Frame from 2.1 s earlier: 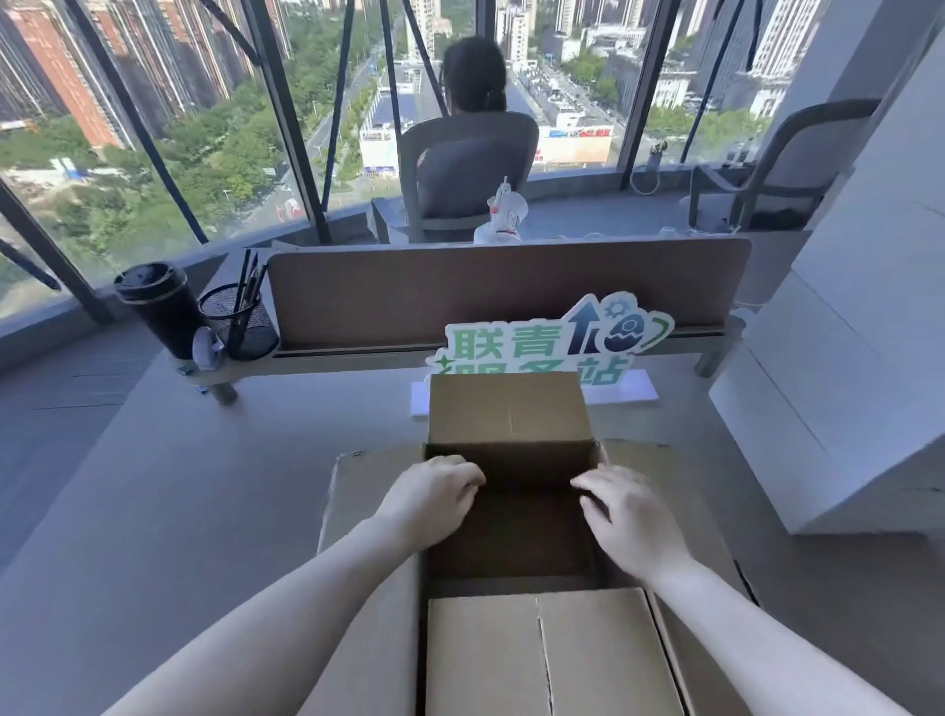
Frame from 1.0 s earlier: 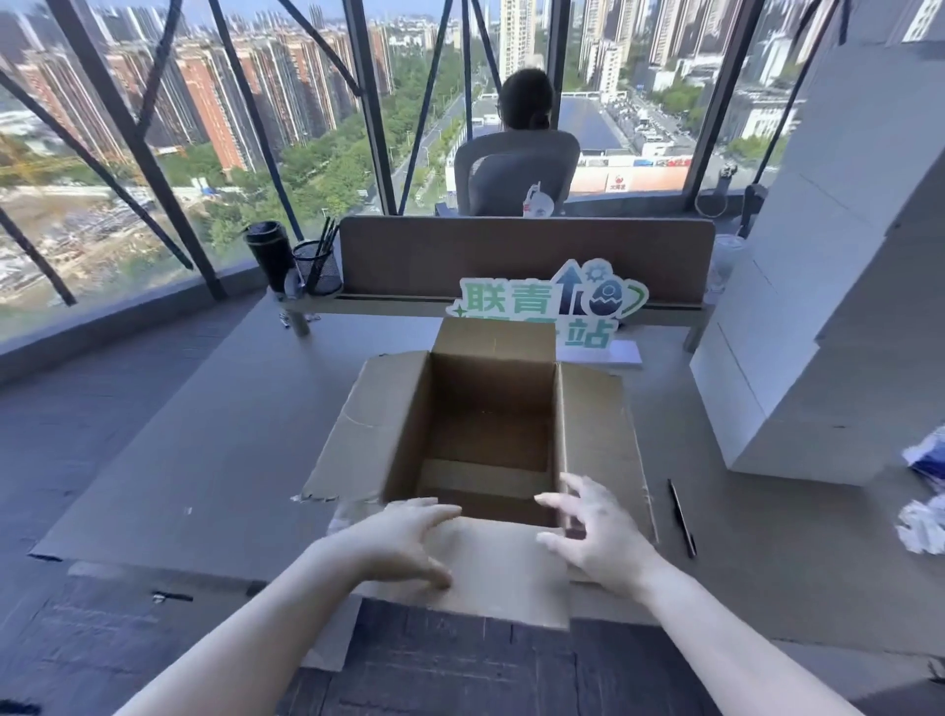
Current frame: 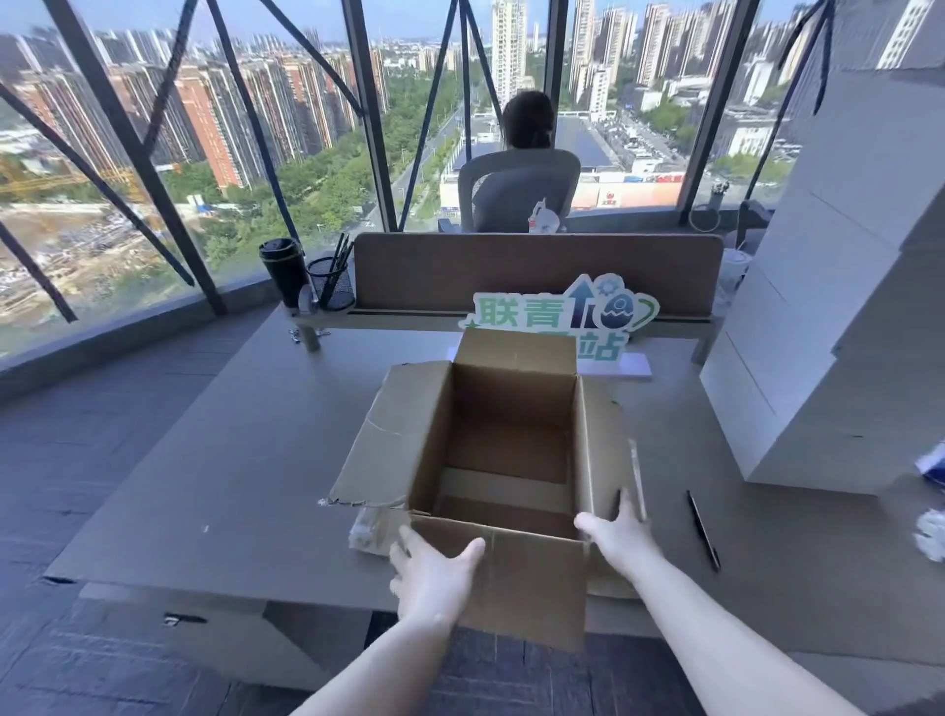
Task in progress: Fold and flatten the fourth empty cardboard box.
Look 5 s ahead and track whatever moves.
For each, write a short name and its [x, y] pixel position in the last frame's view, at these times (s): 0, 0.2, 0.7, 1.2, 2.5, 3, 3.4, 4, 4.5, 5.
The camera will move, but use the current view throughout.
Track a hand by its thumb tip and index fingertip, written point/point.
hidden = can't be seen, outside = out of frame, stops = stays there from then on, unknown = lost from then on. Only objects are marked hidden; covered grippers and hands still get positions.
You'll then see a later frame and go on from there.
brown cardboard box: [502, 475] [508, 484] [495, 430] [476, 459] [512, 428] [501, 452] [501, 405] [469, 469] [452, 481] [463, 481]
left hand: [475, 537]/[398, 529] [455, 553]/[430, 565] [429, 472]/[428, 483] [446, 444]/[409, 446] [469, 373]/[516, 412] [454, 418]/[476, 441] [473, 387]/[492, 400] [373, 464]/[381, 472] [345, 516]/[354, 510] [426, 445]/[421, 430]
right hand: [578, 522]/[623, 494] [589, 515]/[623, 486] [592, 473]/[618, 447] [556, 485]/[560, 528] [530, 434]/[511, 372] [440, 484]/[448, 441] [536, 518]/[524, 430] [445, 547]/[430, 500] [415, 583]/[401, 537] [493, 456]/[497, 424]

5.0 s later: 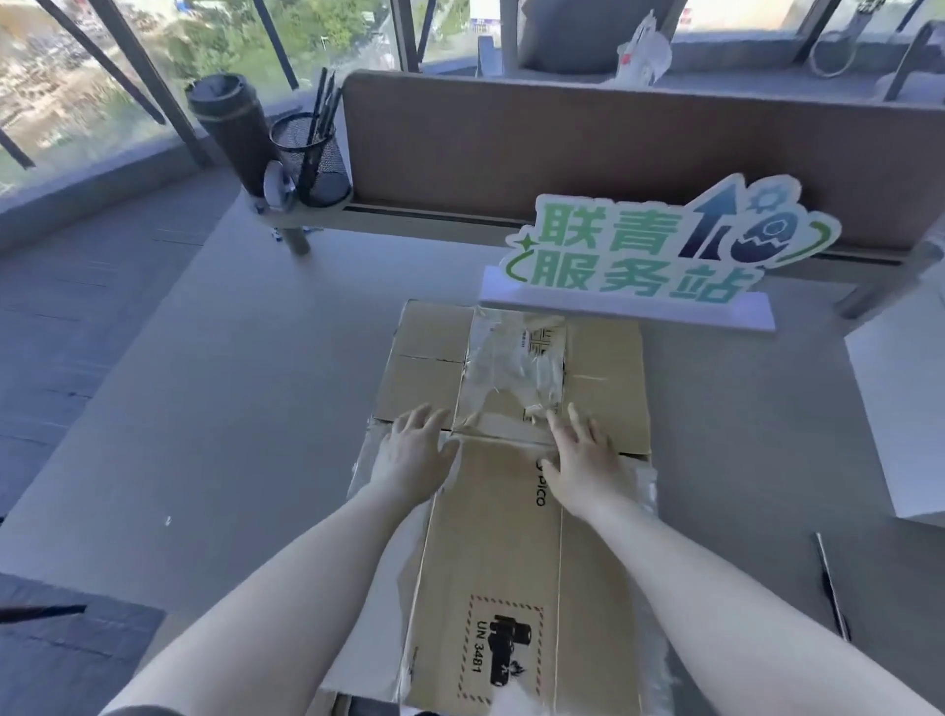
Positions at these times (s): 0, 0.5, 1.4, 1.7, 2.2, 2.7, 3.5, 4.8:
brown cardboard box: [502, 487] [504, 456] [497, 489] [498, 491] [495, 492] [496, 502] [488, 518] outside
left hand: [453, 435]/[446, 405] [511, 405]/[497, 360] [491, 446]/[494, 408] [472, 513]/[469, 453] [470, 529]/[452, 468] [459, 551]/[444, 492] [379, 434]/[361, 456] outside
right hand: [546, 454]/[554, 404] [532, 411]/[552, 382] [521, 468]/[543, 435] [515, 539]/[546, 497] [509, 565]/[540, 518] [515, 586]/[537, 532] [624, 471]/[628, 496] outside

